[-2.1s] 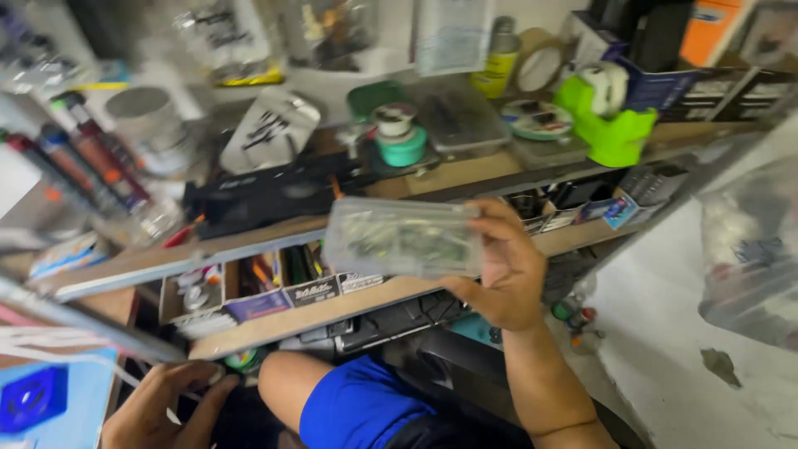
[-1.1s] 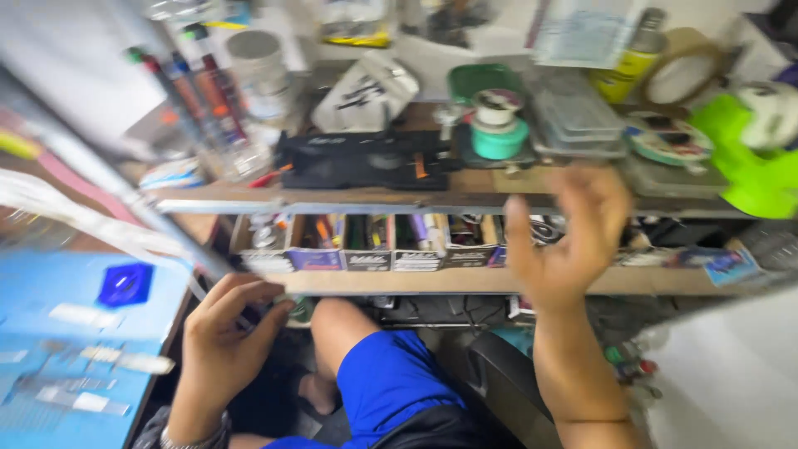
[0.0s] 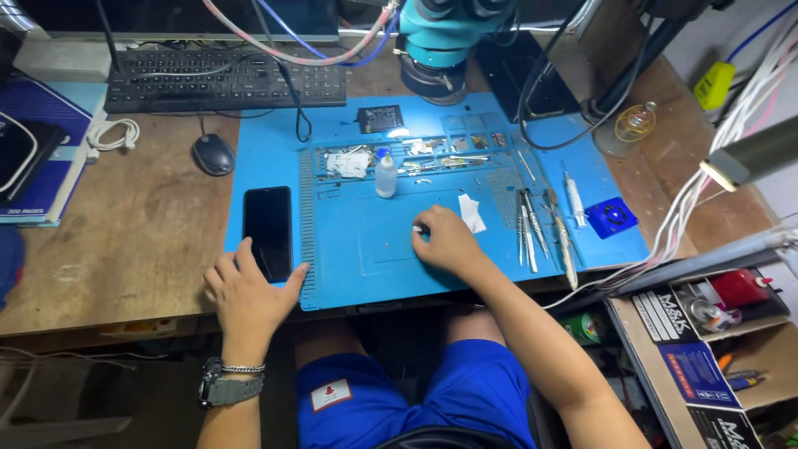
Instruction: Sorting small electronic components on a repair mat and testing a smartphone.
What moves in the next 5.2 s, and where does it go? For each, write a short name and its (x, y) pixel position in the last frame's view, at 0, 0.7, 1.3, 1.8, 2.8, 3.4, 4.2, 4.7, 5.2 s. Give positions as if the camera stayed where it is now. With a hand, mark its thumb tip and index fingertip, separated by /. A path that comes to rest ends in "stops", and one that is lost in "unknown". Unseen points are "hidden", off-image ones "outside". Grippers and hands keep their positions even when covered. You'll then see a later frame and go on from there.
blue-edged smartphone: (267, 232) (257, 231) (255, 228) (319, 259) (462, 222) (460, 235) (449, 234) (443, 251) (433, 264)
SIM card tray: (328, 193) (328, 193) (328, 193) (328, 193) (326, 185) (403, 209) (411, 206) (405, 216) hidden
left hand: (303, 268)/(251, 242) (279, 266)/(235, 240) (277, 263)/(230, 240) (330, 295)/(296, 274) (332, 192)/(330, 187) (392, 208)/(390, 207) (407, 202)/(403, 202) (399, 211)/(406, 199) (397, 222)/(405, 199)
right hand: (417, 233)/(417, 226) (378, 190)/(387, 168) (384, 195)/(405, 156) (338, 289)/(336, 257) (490, 219)/(449, 223) (487, 228)/(453, 231) (481, 226)/(445, 228) (468, 241)/(432, 251) (461, 252)/(419, 266)

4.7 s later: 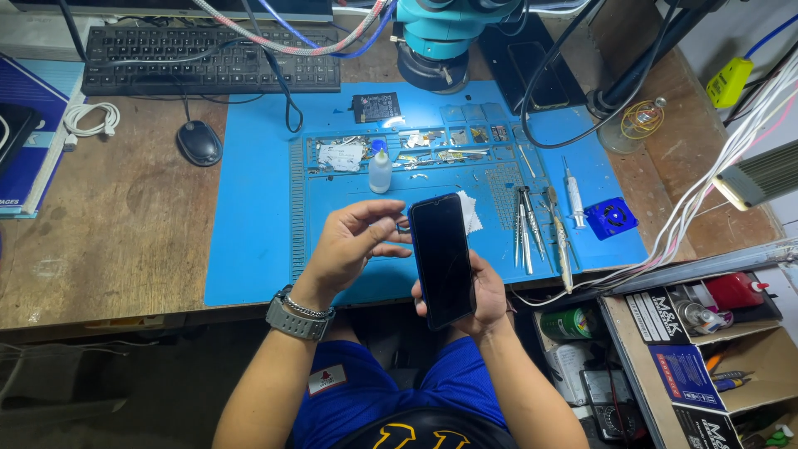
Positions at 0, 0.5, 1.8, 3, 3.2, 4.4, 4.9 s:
blue-edged smartphone: (441, 259) (431, 273) (421, 270) (316, 269) (321, 270) (371, 288) (383, 306)
white charging cable: hidden hidden hidden hidden (567, 295) (663, 329) (602, 284)
left hand: (397, 221)/(405, 207) (395, 233)/(403, 207) (394, 267)/(395, 261) (274, 248)/(289, 248) unknown
right hand: (468, 250)/(431, 260) (461, 262)/(417, 278) (435, 244)/(433, 238) (510, 322)/(524, 351) (562, 308)/(561, 304) (546, 383)/(559, 360) (510, 354)/(490, 328)

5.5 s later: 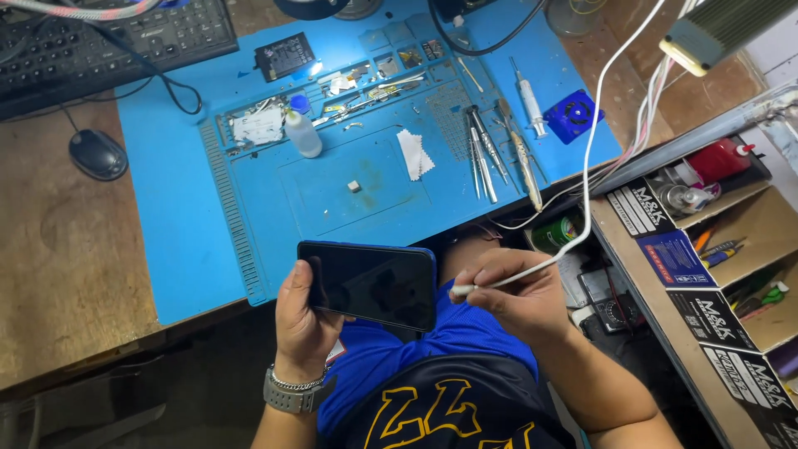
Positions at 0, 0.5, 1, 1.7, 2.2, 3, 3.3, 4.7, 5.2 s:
blue-edged smartphone: (367, 286) (364, 284) (354, 279) (354, 275) (358, 271) (355, 269) (356, 269) (390, 289) (533, 266)
white charging cable: (586, 212) (597, 210) (595, 205) (589, 200) (588, 206) (569, 142) (560, 150) (607, 211) (666, 282)
left hand: (300, 260)/(333, 258) (295, 261)/(322, 268) (289, 270)/(316, 264) (295, 265)/(286, 232) (303, 262)/(292, 232) (243, 331)/(292, 229) (247, 329)/(296, 229) (304, 289)/(354, 220) (547, 225)/(543, 196)
right hand: (472, 303)/(480, 282) (454, 290)/(467, 289) (450, 278)/(456, 279) (458, 270)/(462, 272) (459, 270)/(463, 271) (414, 302)/(410, 226) (411, 304)/(411, 229) (447, 305)/(434, 298) (589, 388)/(567, 343)

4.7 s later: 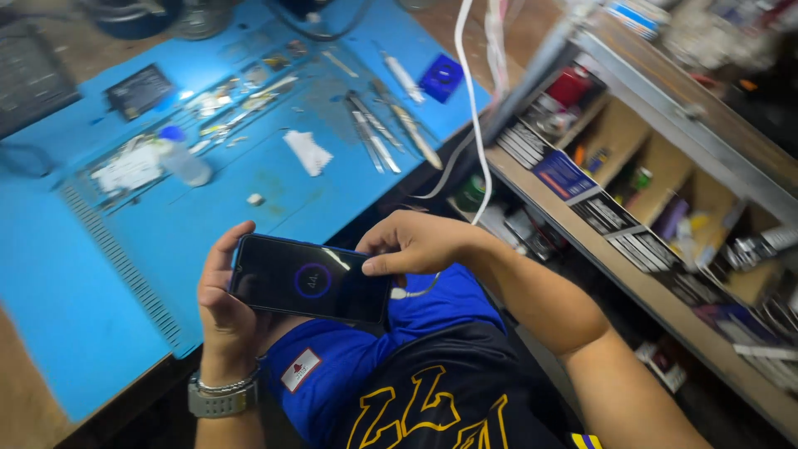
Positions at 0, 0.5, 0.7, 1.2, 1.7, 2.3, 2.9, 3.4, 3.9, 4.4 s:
blue-edged smartphone: (312, 281) (431, 210) (542, 175) (593, 175) (582, 157) stops
white charging cable: (479, 143) (540, 186) (482, 93) (465, 136) (458, 120) (465, 114) (485, 135) (486, 127) stops
worn toothbrush: (408, 125) (408, 125) (408, 125) (408, 125) (408, 125) (408, 125) (408, 125) (401, 122) (413, 132) (576, 214)
left hand: (206, 303)/(252, 227) (420, 164)/(412, 142) (526, 169)/(537, 142) (535, 255)/(539, 247) (549, 206)/(552, 204) (557, 205)/(556, 206) (523, 205)/(524, 178) (247, 280)/(203, 254) (275, 247)/(254, 228) (577, 261)/(580, 247)
right hand: (367, 273)/(356, 273) (503, 293)/(477, 264) (579, 279)/(551, 244) (600, 208)/(597, 206) (604, 171)/(590, 180) (597, 175)/(581, 181) (582, 204)/(574, 215) (417, 140)/(419, 136) (433, 158)/(434, 157) (565, 235)/(565, 240)

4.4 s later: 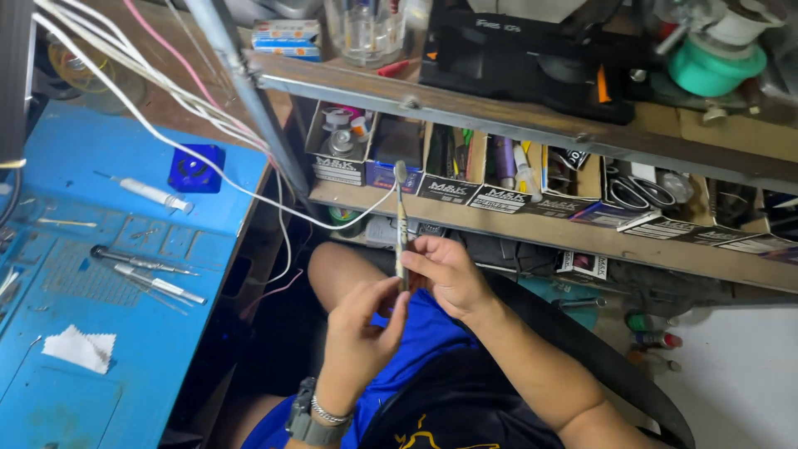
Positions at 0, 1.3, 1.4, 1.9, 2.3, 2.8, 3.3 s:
white charging cable: (256, 196) (256, 196) (256, 196) (256, 196) (216, 152) (227, 171) (239, 199)
worn toothbrush: (401, 227) (440, 224) (426, 211) hidden hidden hidden hidden
left hand: (407, 298)/(402, 282) (391, 144)/(389, 150) (390, 138)/(389, 144) (392, 137)/(393, 142) (394, 168)/(390, 167) (397, 180)/(394, 179) (371, 208)/(361, 198)
right hand: (401, 257)/(405, 260) (442, 221)/(442, 229) (427, 207)/(429, 215) (400, 180)/(402, 180) (413, 170)/(416, 168) (422, 167)/(425, 160) (395, 194)/(406, 192)

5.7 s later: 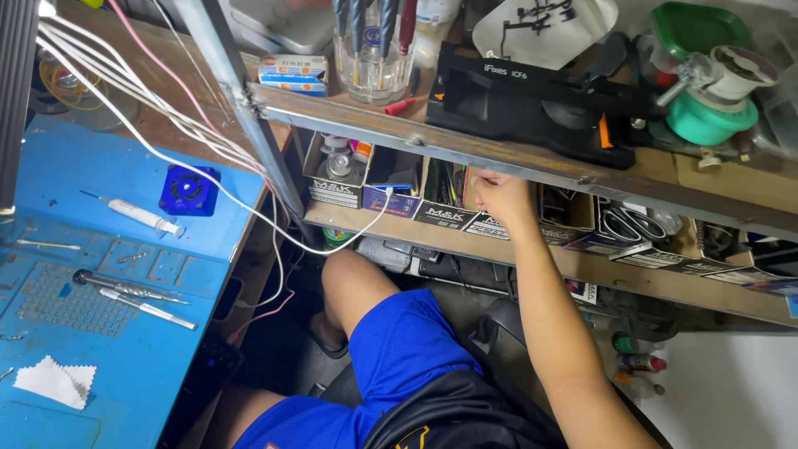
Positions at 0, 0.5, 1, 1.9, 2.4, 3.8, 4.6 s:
silver craft knife: (150, 309) (150, 309) (150, 309) (150, 309) (150, 309) (303, 360) (458, 172)
right hand: (474, 180)/(481, 176) (443, 158)/(445, 159) (448, 168)/(455, 169) (484, 166)/(459, 169) (305, 272)/(291, 273) (330, 390)/(328, 398) (454, 183)/(463, 185)

